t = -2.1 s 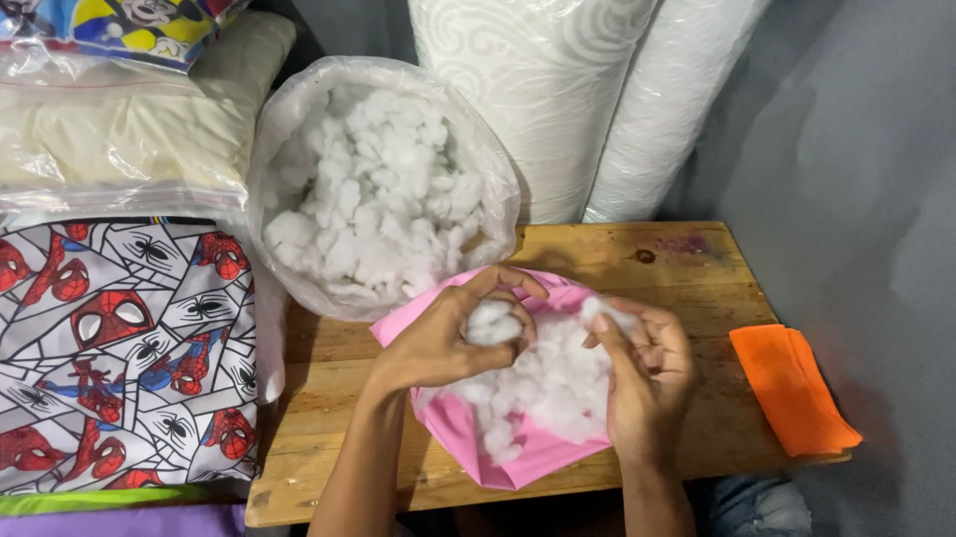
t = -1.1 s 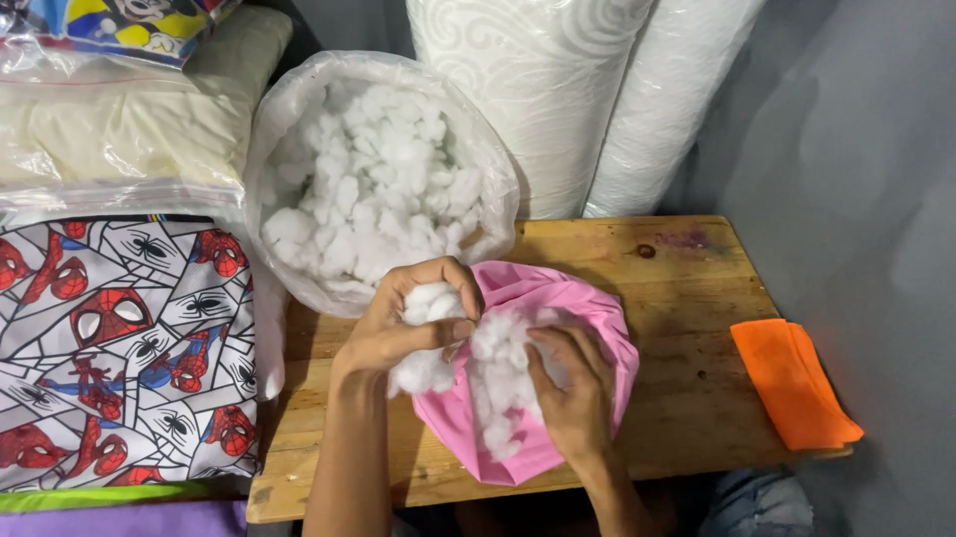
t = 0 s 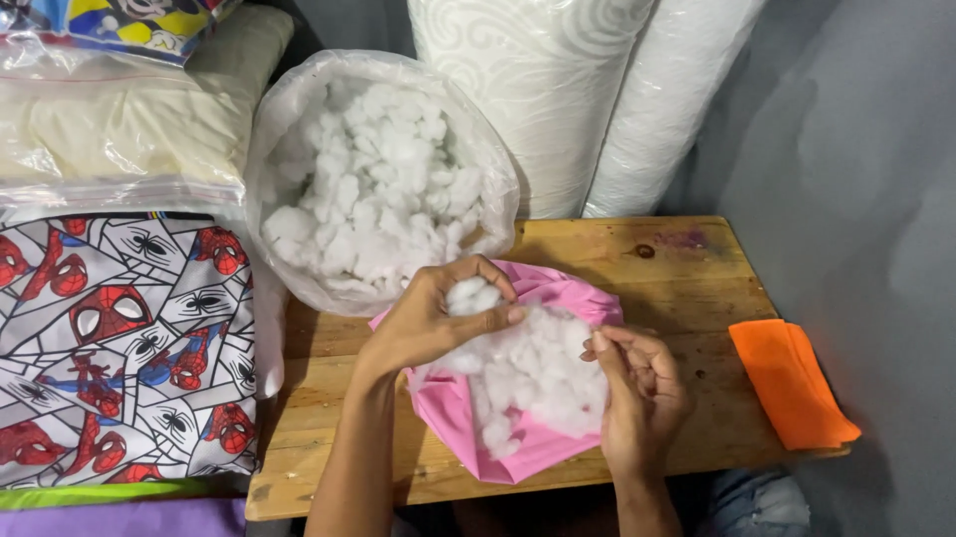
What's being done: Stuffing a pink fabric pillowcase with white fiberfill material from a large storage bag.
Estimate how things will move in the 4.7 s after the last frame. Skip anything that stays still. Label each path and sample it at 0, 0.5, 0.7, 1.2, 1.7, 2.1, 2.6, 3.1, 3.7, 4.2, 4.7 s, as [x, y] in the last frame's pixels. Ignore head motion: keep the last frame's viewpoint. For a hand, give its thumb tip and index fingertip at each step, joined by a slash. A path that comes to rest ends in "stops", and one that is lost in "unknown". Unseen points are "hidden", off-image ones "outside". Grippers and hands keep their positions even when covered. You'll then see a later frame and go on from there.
handful of white fiberfill: [469, 307] [487, 317] [458, 301] [500, 304] [518, 311] [519, 320] [517, 317] [519, 313] [516, 304] [498, 320] [517, 314]
left hand: [520, 318]/[515, 304] [529, 330]/[530, 314] [505, 293]/[500, 285] [520, 333]/[530, 270] [548, 339]/[549, 285] [548, 376]/[549, 310] [532, 346]/[552, 319] [550, 339]/[551, 308] [548, 325]/[550, 292] [537, 359]/[540, 329] [554, 343]/[552, 317]
right hand: [598, 343]/[610, 335] [564, 346]/[572, 335] [582, 341]/[614, 323] [557, 368]/[557, 346] [552, 357]/[565, 333] [594, 352]/[608, 343] [608, 375]/[597, 327] [573, 362]/[575, 350] [592, 362]/[612, 313] [658, 332]/[678, 316] [593, 370]/[575, 375]

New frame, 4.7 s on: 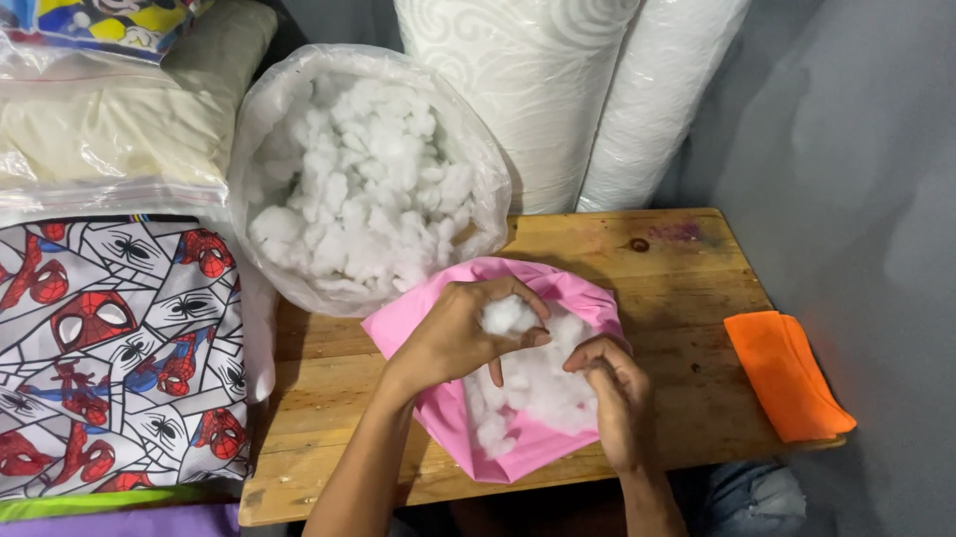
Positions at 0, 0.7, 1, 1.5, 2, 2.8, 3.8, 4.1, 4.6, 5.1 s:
pink fabric pillowcase: [508, 370] [508, 370] [508, 370] [512, 365] [521, 372] [518, 365] [522, 377] stops
handful of white fiberfill: [509, 316] [426, 266] [436, 267] [444, 268] [507, 438] [519, 460] [479, 444] [510, 455] [523, 451] [504, 443]
left hand: [547, 345]/[545, 319] [482, 259]/[460, 248] [490, 259]/[470, 252] [496, 263]/[479, 257] [521, 472]/[523, 402] [526, 484]/[523, 425] [510, 437]/[489, 403] [509, 456]/[503, 399] [555, 471]/[540, 427] [514, 445]/[519, 427]
right hand: [589, 370]/[571, 375] [561, 355]/[546, 337] [593, 358]/[605, 335] [536, 431]/[525, 418] [533, 445]/[529, 436] [546, 452]/[534, 435] [541, 500]/[535, 502] [567, 495]/[570, 451] [542, 456]/[553, 429] [535, 455]/[541, 433]

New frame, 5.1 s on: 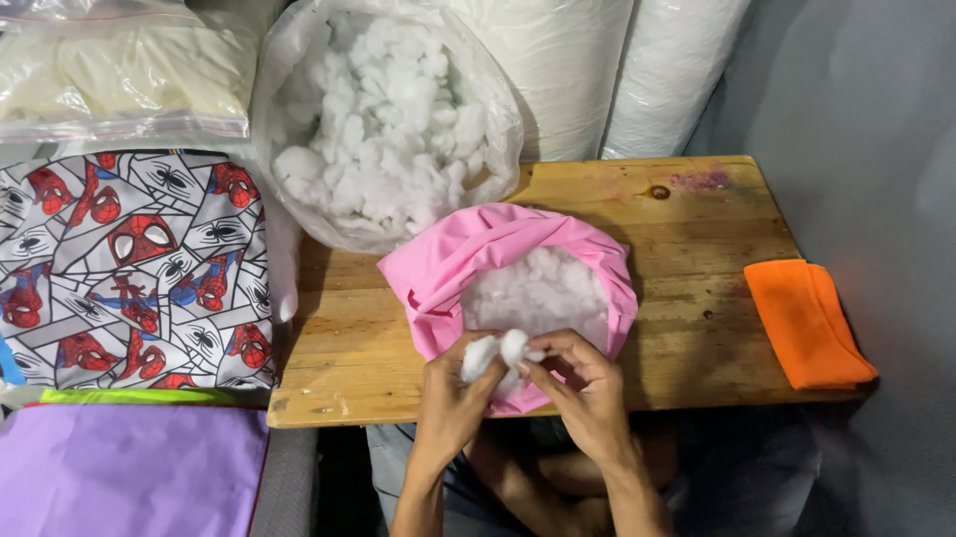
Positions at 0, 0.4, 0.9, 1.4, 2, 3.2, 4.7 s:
handful of white fiberfill: [493, 357] [495, 358] [483, 378] [451, 364] [489, 369] [494, 353] [478, 369]
left hand: [503, 359]/[508, 344] [523, 354]/[514, 336] [514, 375]/[504, 355] [475, 368]/[468, 336] [513, 360]/[506, 338] [516, 347]/[508, 332] [488, 374]/[480, 371]
right hand: [521, 368]/[527, 348] [530, 367]/[533, 339] [556, 345]/[561, 328] [519, 380]/[512, 376] [527, 374]/[525, 357] [540, 342]/[539, 310] [545, 289]/[523, 272]

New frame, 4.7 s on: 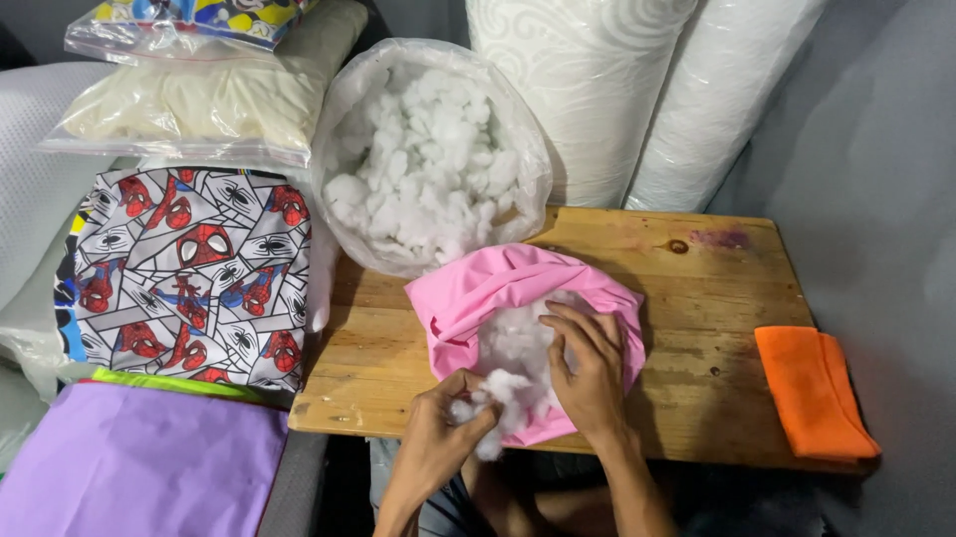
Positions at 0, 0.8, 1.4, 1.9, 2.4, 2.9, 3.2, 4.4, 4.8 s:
handful of white fiberfill: [490, 403] [495, 428] [480, 435] [464, 401] [498, 387] [476, 407] [482, 396] [472, 374] [516, 370]
left hand: [498, 408]/[491, 404] [509, 419]/[507, 413] [497, 431]/[500, 424] [483, 382]/[480, 376] [516, 382]/[507, 358] [486, 370]/[490, 379] [478, 390]/[487, 358] [473, 397]/[479, 342] [525, 394]/[500, 348]
right hand: [558, 335]/[540, 318] [631, 339]/[642, 320] [511, 342]/[505, 324] [502, 363]/[485, 337] [543, 366]/[540, 354] [547, 376]/[540, 374] [521, 402]/[509, 388] [541, 344]/[524, 323] [523, 385]/[519, 346]

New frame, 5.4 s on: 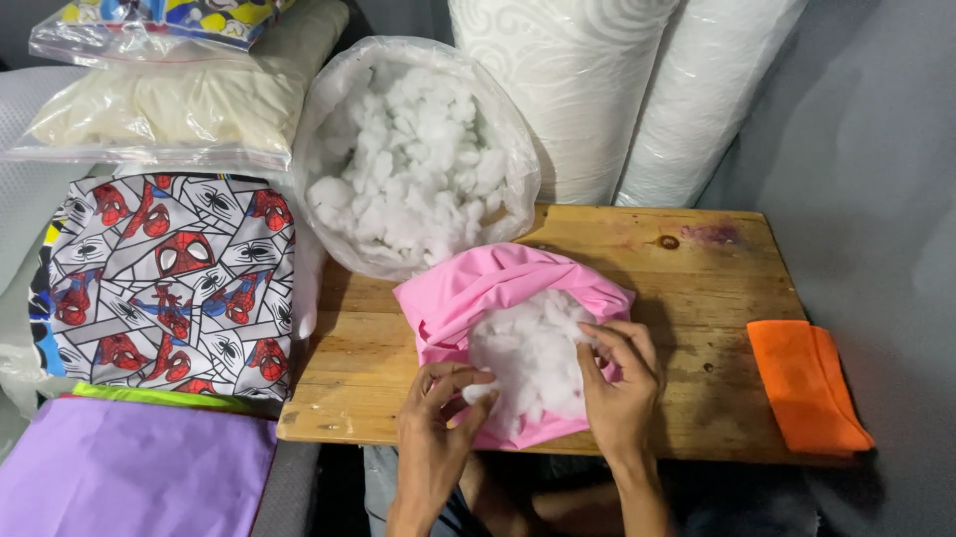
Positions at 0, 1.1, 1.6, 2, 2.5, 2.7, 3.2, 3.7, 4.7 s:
large white fiberfill clump: hidden hidden hidden hidden hidden hidden [403, 197] [385, 180] [376, 189]
left hand: [493, 394]/[493, 378] [523, 431]/[537, 401] [416, 242]/[357, 214] [443, 241]/[420, 203] [409, 219]/[359, 200] [448, 230]/[371, 182] [431, 235]/[400, 205] [388, 214]/[372, 217] [376, 208]/[358, 213]
right hand: [582, 341]/[582, 325] [567, 355]/[550, 349] [634, 393]/[642, 387] [643, 387]/[657, 384] [639, 387]/[653, 385] [639, 386]/[651, 384] [636, 386]/[650, 384] [635, 386]/[649, 382] [392, 266]/[401, 251]

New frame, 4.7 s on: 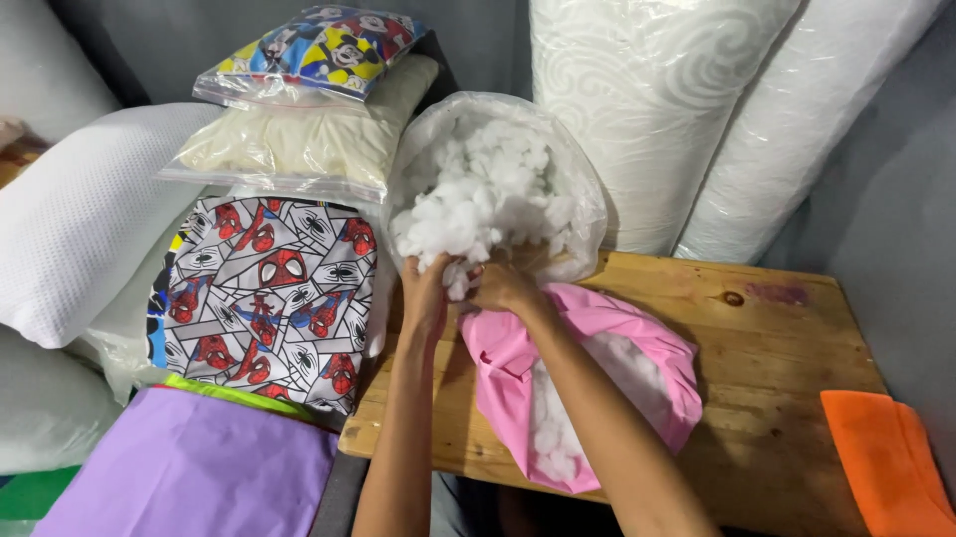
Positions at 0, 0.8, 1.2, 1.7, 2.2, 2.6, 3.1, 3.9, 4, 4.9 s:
large white fiberfill clump: [450, 227] [440, 376] [436, 389] [424, 400] stops
small white fiberfill clump: hidden [536, 256] [559, 333] [554, 397] [601, 386] [613, 395] [608, 405] [603, 393] [600, 389] [534, 371]
left hand: [455, 245]/[436, 248] [435, 417]/[408, 374] [461, 434]/[394, 368] [546, 414]/[539, 368] [553, 386]/[542, 357] [598, 392]/[588, 372] [601, 394]/[594, 385] [582, 372]/[572, 398] [553, 360]/[562, 372] [531, 355]/[547, 354]
right hand: [458, 299]/[465, 285] [533, 262]/[534, 243] [577, 345]/[569, 315] [563, 403]/[554, 377] [642, 400]/[652, 384] [618, 407]/[623, 373] [607, 410]/[613, 396] [603, 411]/[617, 394] [627, 392]/[632, 386] [650, 387]/[655, 363]

